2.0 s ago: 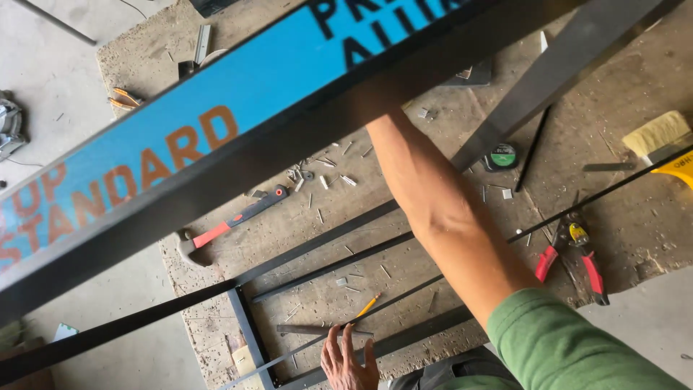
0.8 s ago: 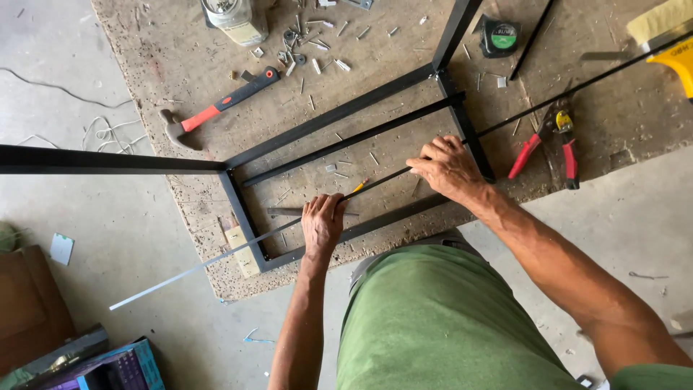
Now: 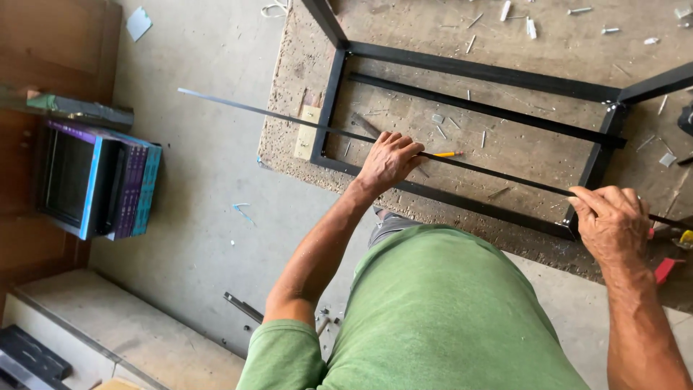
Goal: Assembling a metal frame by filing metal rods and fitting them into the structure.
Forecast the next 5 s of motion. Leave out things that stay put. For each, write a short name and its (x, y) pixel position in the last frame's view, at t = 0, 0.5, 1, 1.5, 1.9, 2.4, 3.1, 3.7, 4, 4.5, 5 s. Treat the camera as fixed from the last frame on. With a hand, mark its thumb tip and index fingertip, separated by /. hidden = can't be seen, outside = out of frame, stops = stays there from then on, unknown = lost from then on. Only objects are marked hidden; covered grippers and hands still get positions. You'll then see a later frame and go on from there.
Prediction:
long thin black metal rod: (574, 195) (560, 204) (587, 196) (652, 211) stops
short black metal strip: (482, 108) (482, 108) (482, 108) (482, 108) (493, 111) (501, 107) (576, 196) (552, 209) (548, 205) (569, 189) (570, 185)
left hand: (428, 159)/(420, 152) (421, 166)/(416, 151) (426, 167)/(421, 150) (555, 141)/(566, 118) (565, 137)/(567, 129) (575, 130)/(580, 122) (590, 213)/(599, 188) (556, 205)/(563, 204) (552, 200)/(557, 201) (550, 199)/(547, 198) (553, 197)/(550, 195)
right hand: (571, 199)/(573, 191) (559, 202)/(563, 191) (545, 205)/(553, 192) (542, 219)/(557, 211) (552, 234)/(567, 226) (566, 228)/(581, 218) (648, 195)/(654, 175) (568, 199)/(562, 183) (567, 195)/(560, 182) (595, 190)/(599, 178) (583, 187)/(604, 170)

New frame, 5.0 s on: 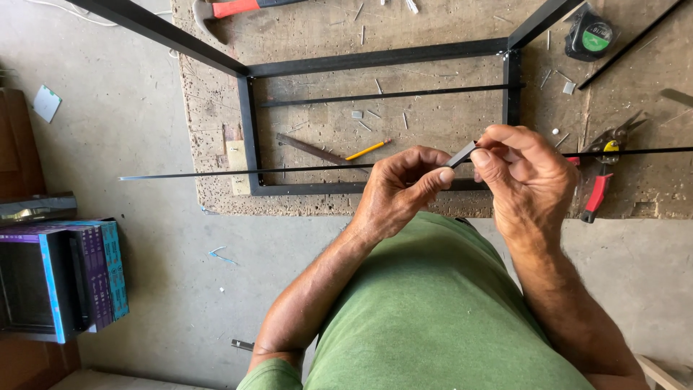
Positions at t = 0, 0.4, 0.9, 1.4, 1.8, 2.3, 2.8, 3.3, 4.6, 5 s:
short black metal strip: (452, 164) (453, 154) (452, 154) (358, 169) (345, 194) (407, 203) (393, 176) (362, 160) (305, 128) (310, 130)
left hand: (451, 174)/(451, 171) (446, 160)/(450, 171) (445, 157)/(452, 160) (360, 172)/(370, 177) (355, 190)/(364, 208) (416, 199)/(418, 213) (394, 180)/(406, 185) (362, 161)/(378, 169) (302, 134)/(319, 135) (309, 138)/(327, 145)
right hand: (477, 154)/(490, 132) (482, 146)/(474, 134) (464, 145)/(456, 138) (472, 171)/(465, 163) (441, 223)/(437, 208) (541, 195)/(540, 189) (461, 213)/(460, 214) (459, 196)/(465, 213) (322, 205)/(295, 120) (392, 174)/(382, 153)

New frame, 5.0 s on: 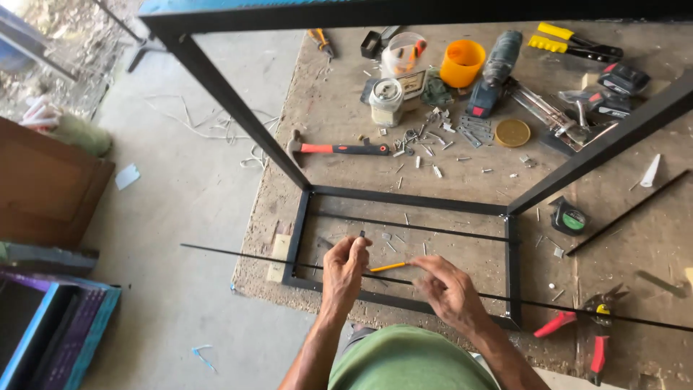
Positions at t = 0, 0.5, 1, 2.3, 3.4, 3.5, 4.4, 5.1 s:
short black metal strip: (361, 236) (362, 215) (337, 213) (341, 214) (324, 220) (319, 223) (295, 243) (247, 204)
left hand: (361, 241)/(372, 249) (364, 217)/(377, 227) (344, 213)/(355, 214) (347, 217)/(357, 219) (332, 224)/(346, 228) (329, 226)/(340, 230) (305, 240)/(314, 236) (307, 226)/(303, 214)
right hand: (418, 283)/(411, 266) (404, 295)/(410, 250) (354, 288)/(356, 222) (352, 275)/(354, 218) (348, 276)/(340, 229) (345, 274)/(339, 227) (318, 301)/(324, 311) (529, 307)/(528, 298)

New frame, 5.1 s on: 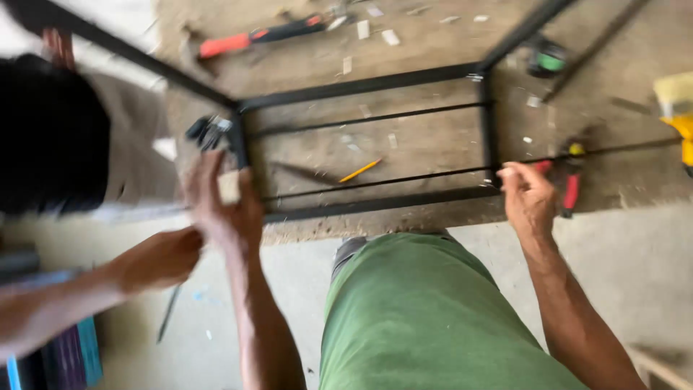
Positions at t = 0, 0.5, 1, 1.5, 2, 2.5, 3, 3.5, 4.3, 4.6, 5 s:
long thin black metal rod: (489, 168) (495, 164) (492, 160) (446, 183) (430, 178) (488, 137) stops
red-handled tin snips: (567, 163) (567, 163) (464, 164) (322, 166) (270, 144) (298, 129) stops
left hand: (241, 168)/(230, 154) (422, 184)/(421, 171) (404, 173)/(398, 170) (348, 279)/(363, 245) (321, 200)/(335, 188) (382, 180)/(367, 155) (400, 191)/(392, 177) (359, 202)/(378, 200) (357, 208)/(351, 198) (496, 214)/(487, 209) (489, 215)/(478, 213)
right hand: (506, 175)/(504, 166) (581, 192)/(587, 168) unknown

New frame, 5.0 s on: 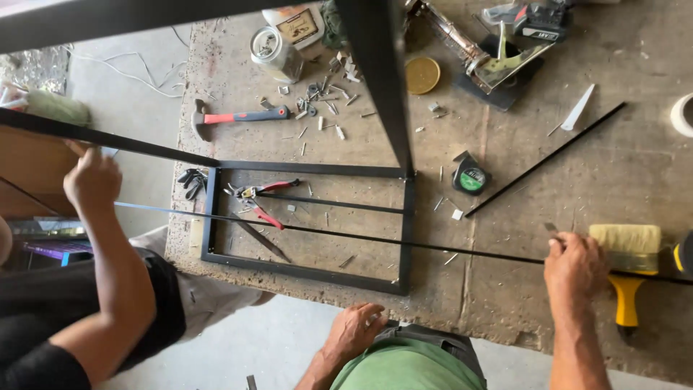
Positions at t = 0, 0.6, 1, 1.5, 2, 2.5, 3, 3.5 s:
left hand: (386, 318)/(383, 312) (391, 295)/(386, 293) (378, 307)/(379, 298) (339, 324)/(340, 314) (348, 326)/(347, 319) (366, 333)/(363, 323) (358, 327)/(358, 319) (221, 313)/(204, 294)
right hand: (554, 243)/(558, 239) (533, 228)/(541, 220) (508, 240)/(513, 232) (443, 242)/(443, 234) (445, 235)/(444, 223) (449, 245)/(451, 227) (423, 241)/(423, 233) (312, 279)/(308, 266)

